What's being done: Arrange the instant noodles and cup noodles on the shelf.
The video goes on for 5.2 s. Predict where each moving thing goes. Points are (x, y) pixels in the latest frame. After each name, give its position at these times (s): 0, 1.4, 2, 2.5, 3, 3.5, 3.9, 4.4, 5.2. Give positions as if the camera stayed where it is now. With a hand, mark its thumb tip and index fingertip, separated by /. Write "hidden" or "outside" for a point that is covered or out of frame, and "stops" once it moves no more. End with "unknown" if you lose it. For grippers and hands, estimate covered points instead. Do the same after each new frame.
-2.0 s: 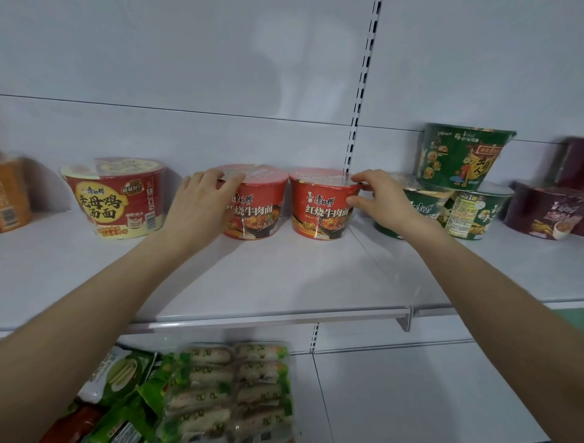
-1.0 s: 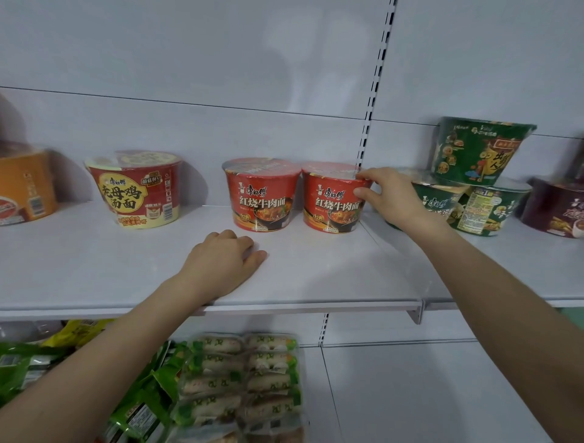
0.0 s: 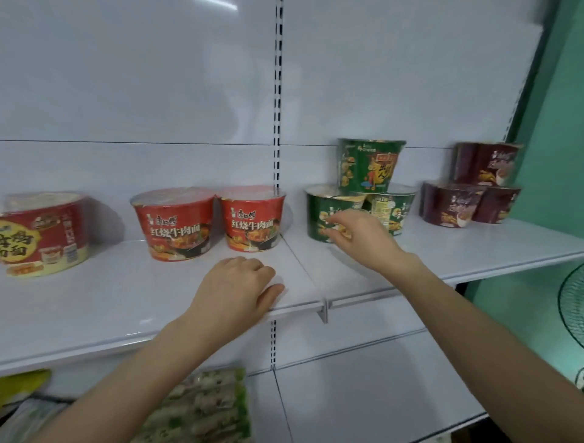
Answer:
green noodle cup with cartoon print: (370, 165) (379, 165) (388, 165) (385, 165) (380, 165) (383, 164) stops
left hand: (281, 284)/(261, 290) (361, 221)/(348, 181) (361, 222)/(348, 185) (362, 220)/(348, 186) stops
right hand: (327, 228)/(327, 220) (410, 149)/(406, 130) (402, 147)/(397, 133) (396, 146)/(390, 141) (409, 136)/(397, 132) (395, 147)/(385, 141) (383, 154)/(378, 139) (387, 149)/(383, 139) (401, 150)/(392, 140)

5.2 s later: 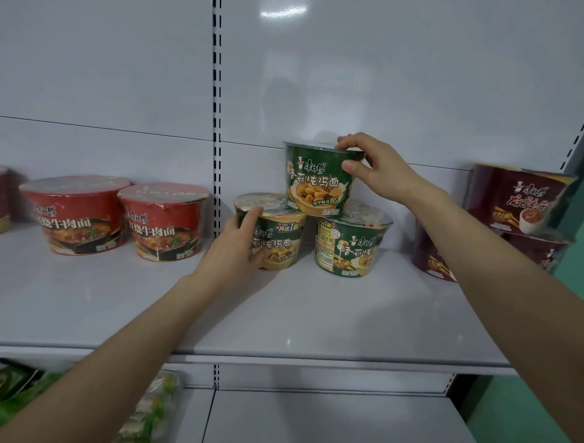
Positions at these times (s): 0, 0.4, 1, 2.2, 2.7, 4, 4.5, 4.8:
left hand: (271, 246)/(261, 202) (270, 247)/(262, 202) (269, 239)/(264, 201) (264, 239)/(265, 197) (265, 241)/(264, 200) (250, 239)/(251, 201) (254, 241)/(252, 199) (260, 244)/(250, 195)
right hand: (344, 163)/(335, 148) (366, 231)/(364, 213) (352, 227)/(359, 215) (371, 229)/(370, 216) (379, 231)/(375, 219) (349, 162)/(353, 143) (348, 162)/(355, 141) (347, 164)/(366, 142)

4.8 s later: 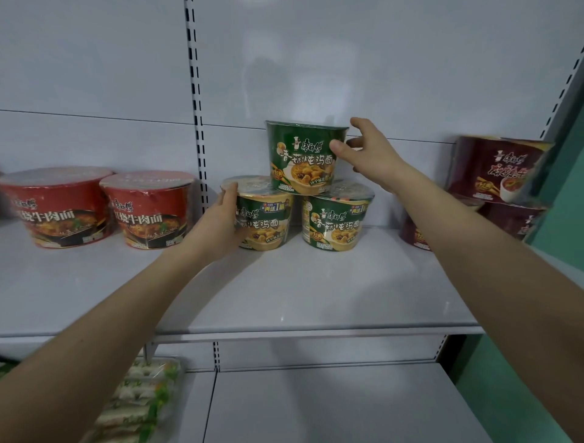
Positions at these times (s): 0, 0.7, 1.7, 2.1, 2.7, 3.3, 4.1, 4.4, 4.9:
maroon noodle cup: (422, 229) (422, 229) (422, 229) (422, 229) (439, 219) (453, 220) (475, 223) stops
left hand: (250, 226)/(236, 178) (255, 229)/(228, 178) (535, 296)/(502, 280) (507, 286)/(471, 274) (477, 251)/(417, 217) (463, 232)/(412, 206) (507, 157)/(498, 134) stops
right hand: (331, 140)/(350, 117) (350, 201)/(357, 175) (573, 222)/(560, 216) (568, 158)/(564, 144) (539, 152)/(537, 132) (566, 154)/(557, 143) (546, 215)/(541, 205) (540, 218)/(535, 202) (529, 215)/(531, 194)

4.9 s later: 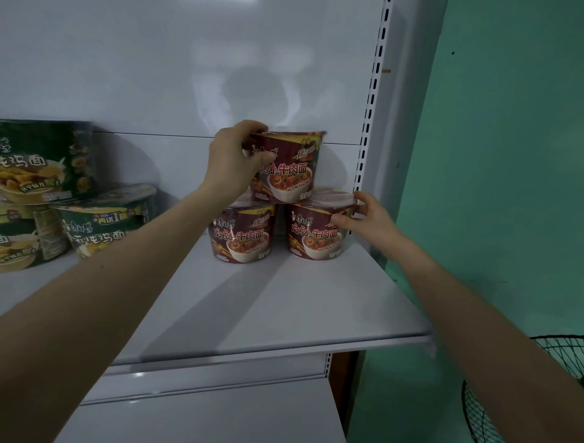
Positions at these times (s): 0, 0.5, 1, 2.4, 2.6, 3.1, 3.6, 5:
left hand: (272, 151)/(264, 124) (274, 148)/(264, 122) (272, 145)/(269, 124) (262, 146)/(259, 126) (262, 147)/(258, 127) (260, 136)/(262, 125) (269, 131)/(266, 122) (223, 188)/(206, 192)
right hand: (331, 216)/(350, 193) (330, 226)/(347, 197) (324, 232)/(339, 203) (328, 252)/(332, 222) (326, 254)/(331, 223) (326, 254)/(332, 223) (325, 253)/(326, 226) (322, 253)/(324, 227)

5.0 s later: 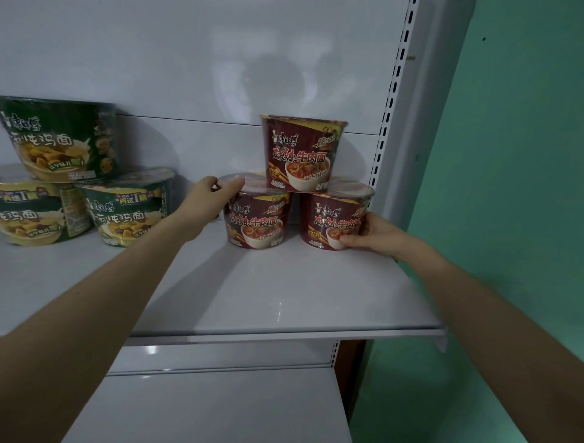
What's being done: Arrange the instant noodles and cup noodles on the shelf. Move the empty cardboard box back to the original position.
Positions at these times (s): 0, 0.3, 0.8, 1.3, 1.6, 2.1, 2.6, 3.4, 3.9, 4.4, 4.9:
maroon noodle cup: (257, 213) (267, 204) stops
left hand: (241, 174)/(224, 178) (231, 178)/(204, 178) (265, 286)/(247, 285) outside outside unknown
right hand: (336, 243)/(339, 218) (341, 242)/(358, 225) (341, 245)/(343, 250) (170, 276)/(179, 260) outside unknown

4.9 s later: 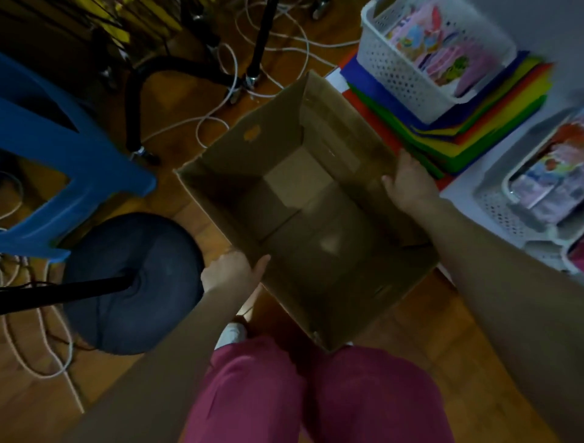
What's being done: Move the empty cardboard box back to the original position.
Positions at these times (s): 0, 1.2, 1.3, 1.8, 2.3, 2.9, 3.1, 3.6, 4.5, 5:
empty cardboard box: (310, 215) (186, 57) (128, 3) hidden hidden hidden hidden hidden hidden hidden

